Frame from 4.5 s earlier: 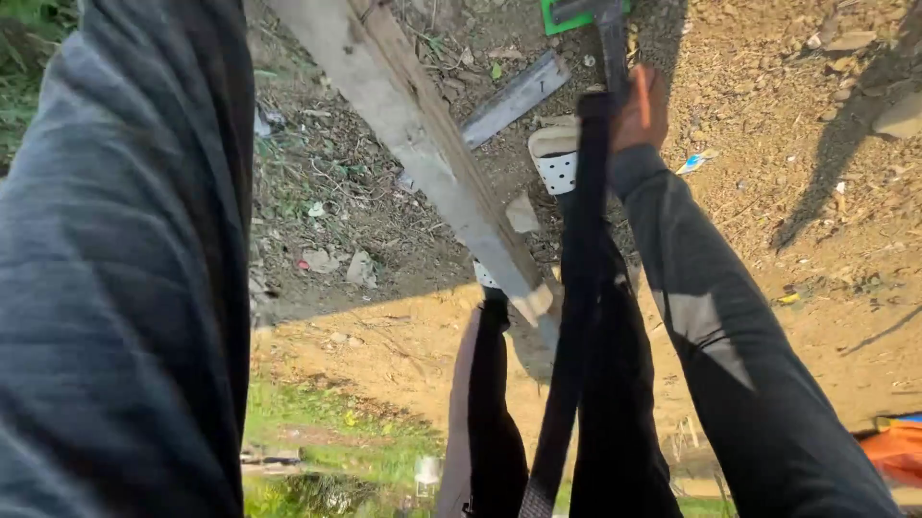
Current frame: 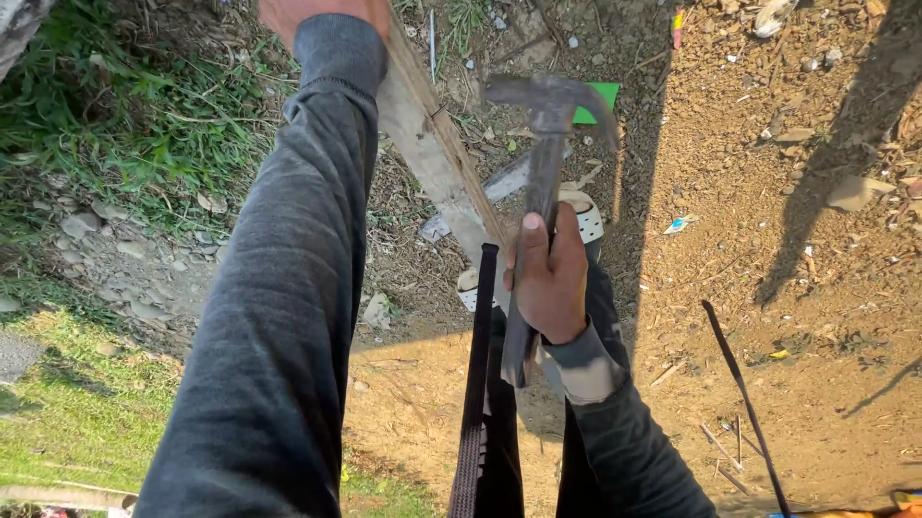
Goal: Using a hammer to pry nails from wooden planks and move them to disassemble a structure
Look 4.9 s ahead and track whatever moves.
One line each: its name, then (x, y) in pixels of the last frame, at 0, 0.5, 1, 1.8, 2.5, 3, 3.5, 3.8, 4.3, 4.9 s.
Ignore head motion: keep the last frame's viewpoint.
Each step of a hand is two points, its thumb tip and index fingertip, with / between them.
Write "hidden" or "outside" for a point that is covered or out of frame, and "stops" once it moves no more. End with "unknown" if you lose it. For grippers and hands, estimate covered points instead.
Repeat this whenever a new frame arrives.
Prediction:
claw hammer: (545, 180) (556, 210) (562, 226) (583, 105) (567, 108) (611, 66) (612, 43) (601, 71) outside (597, 95)
right hand: (533, 220)/(529, 202) (542, 253)/(558, 222) (529, 228)/(540, 227) (569, 148)/(569, 117) (578, 156)/(573, 146) (613, 118)/(612, 106) (590, 90)/(599, 73) (620, 124)/(611, 107) (644, 32)/(654, 26) (616, 139)/(605, 127)

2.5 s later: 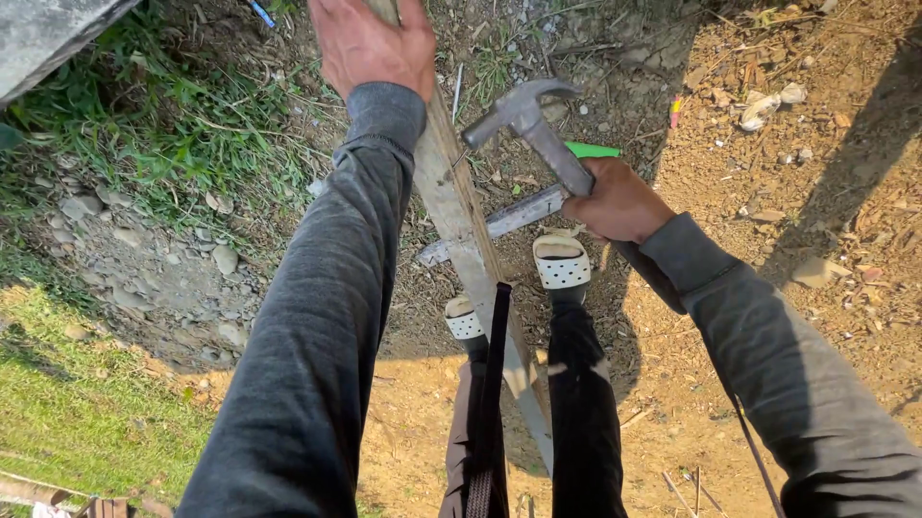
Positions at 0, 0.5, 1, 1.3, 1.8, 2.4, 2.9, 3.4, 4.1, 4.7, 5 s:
claw hammer: (568, 167) (611, 137) (613, 119) (601, 139) (660, 84) (596, 161) (602, 157) (584, 201) (549, 237) (554, 220) (592, 208)
right hand: (572, 210)/(569, 200) (607, 181)/(607, 170) (590, 156)/(599, 142) (612, 187)/(606, 171) (640, 117)/(649, 114) (608, 201)/(599, 190) (577, 191)/(586, 178) (588, 235)/(583, 218) (547, 263)/(554, 254) (538, 250)/(545, 237) (557, 239)/(575, 232)

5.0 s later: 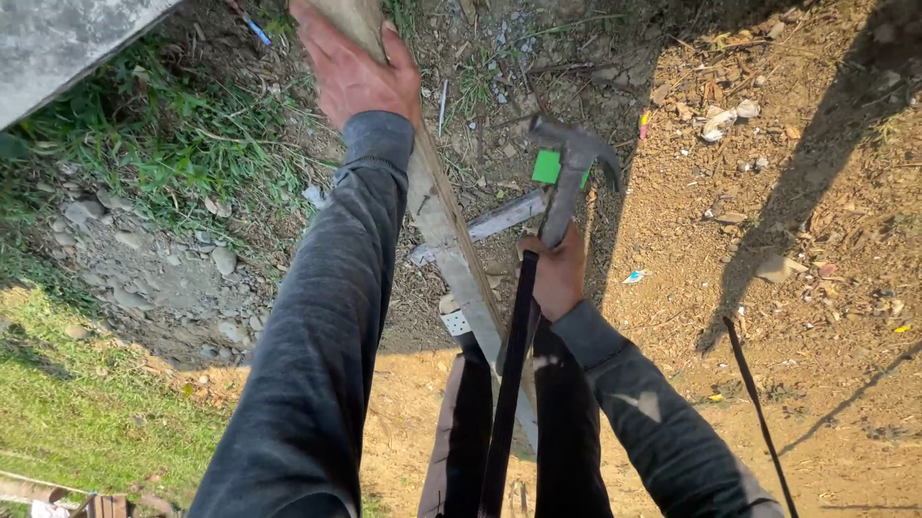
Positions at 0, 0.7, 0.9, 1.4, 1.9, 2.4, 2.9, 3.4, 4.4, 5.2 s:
claw hammer: (558, 219) (522, 269) (512, 273) (278, 216) outside outside outside outside outside outside
long narrow wooden plank: (434, 201) (429, 208) (411, 175) (365, 70) stops
left hand: (380, 29)/(291, 7) (385, 31)/(300, 4) (394, 45)/(320, 22) (296, 234)/(346, 201) outside unknown
right hand: (527, 246)/(543, 241) (508, 285)/(517, 286) (486, 282)/(501, 278) (232, 249)/(300, 166) (128, 210)/(182, 147) outside outside outside outside outside

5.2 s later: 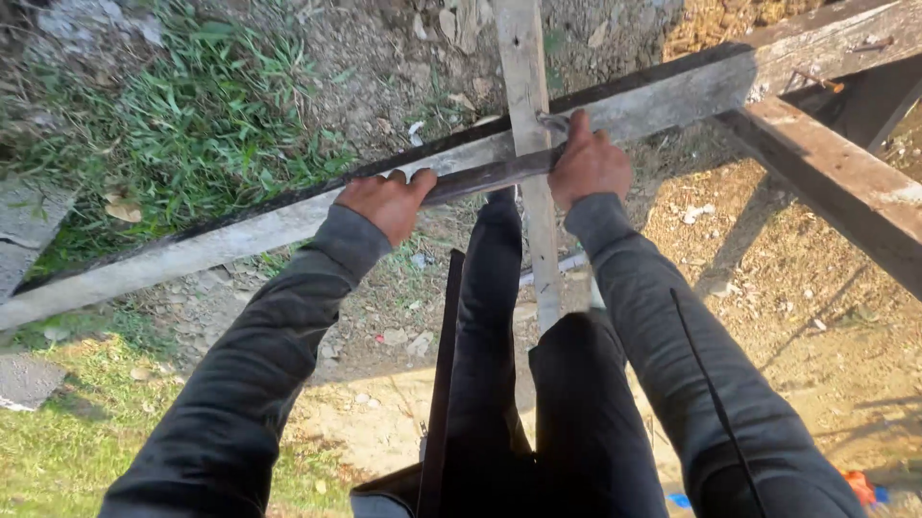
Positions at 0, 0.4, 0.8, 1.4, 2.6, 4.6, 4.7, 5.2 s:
claw hammer: (483, 177) (493, 182) (525, 200) (477, 162) (466, 185) (405, 135) (420, 163) (412, 160)
long narrow wooden plank: (540, 230) (540, 230) (540, 230) (536, 256) (531, 258) (535, 265) (539, 267) (536, 276)
left hand: (409, 204)/(422, 176) (426, 225)/(444, 182) (496, 258)/(499, 245) (437, 243)/(429, 200) (416, 252)/(412, 257) (373, 210)/(358, 197) (384, 240)/(370, 236) (380, 224)/(370, 205)
right hand: (571, 161)/(587, 115) (573, 160)/(576, 119) (598, 170)/(615, 120) (508, 223)/(536, 209) (507, 220)/(533, 211) (503, 223)/(535, 213) stops

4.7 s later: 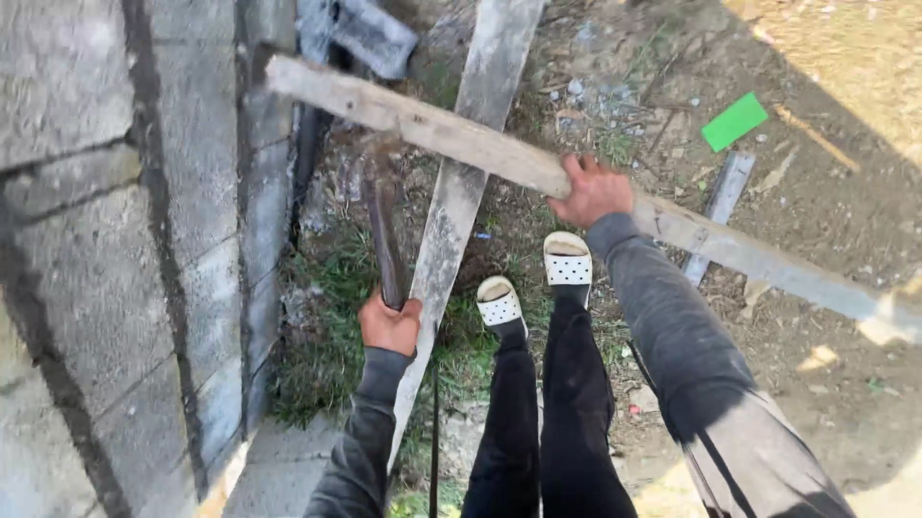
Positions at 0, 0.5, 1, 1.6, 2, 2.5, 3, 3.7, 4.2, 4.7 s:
claw hammer: (383, 230) (402, 233) (385, 234) (407, 218) (339, 349) (437, 297) (433, 289) (441, 289) (446, 300) (450, 302)
long narrow wooden plank: (634, 209) (635, 220) (634, 224) (644, 217) (641, 218) (639, 220) (630, 212) (610, 205) (616, 209) (618, 234)
left hand: (409, 305)/(400, 310) (417, 297)/(406, 289) (407, 296)/(398, 290) (420, 280)/(410, 274) (406, 293)/(403, 308) (443, 344)/(435, 340) (438, 360)/(430, 358) (458, 356)/(449, 357) (460, 362)/(455, 364) (466, 361)/(452, 362)
right hand: (551, 206)/(571, 170) (553, 206)/(572, 169) (551, 208)/(577, 174) (556, 210)/(576, 175) (558, 211)/(577, 176) (559, 205)/(580, 172) (554, 209)/(579, 174) (565, 214)/(596, 180) (568, 209)/(592, 187) (584, 241)/(605, 219)

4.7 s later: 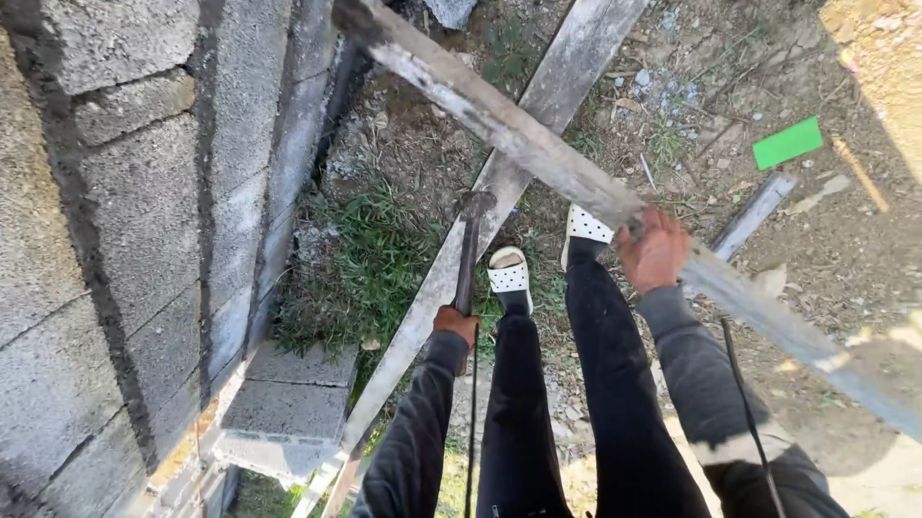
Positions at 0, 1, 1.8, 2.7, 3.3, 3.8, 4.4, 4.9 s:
claw hammer: (467, 262) (468, 267) (466, 260) (451, 266) (450, 266) (453, 274) (635, 341) (645, 338)
long narrow wooden plank: (648, 233) (627, 267) (638, 270) (654, 281) (692, 309) (686, 312) (677, 309) (677, 309)
left hand: (473, 319)/(459, 318) (482, 322)/(474, 330) (474, 319)/(470, 327) (467, 325)/(465, 334) (465, 317)/(461, 331) (459, 338)/(453, 351) (609, 387)/(605, 380) (637, 439)/(658, 388)
right hand: (612, 232)/(637, 214) (575, 271)/(599, 224) (592, 264)/(631, 236) (595, 262)/(628, 239) (657, 325)/(703, 293) (662, 326)/(687, 298) (635, 324)/(643, 318) (627, 303)/(626, 305)

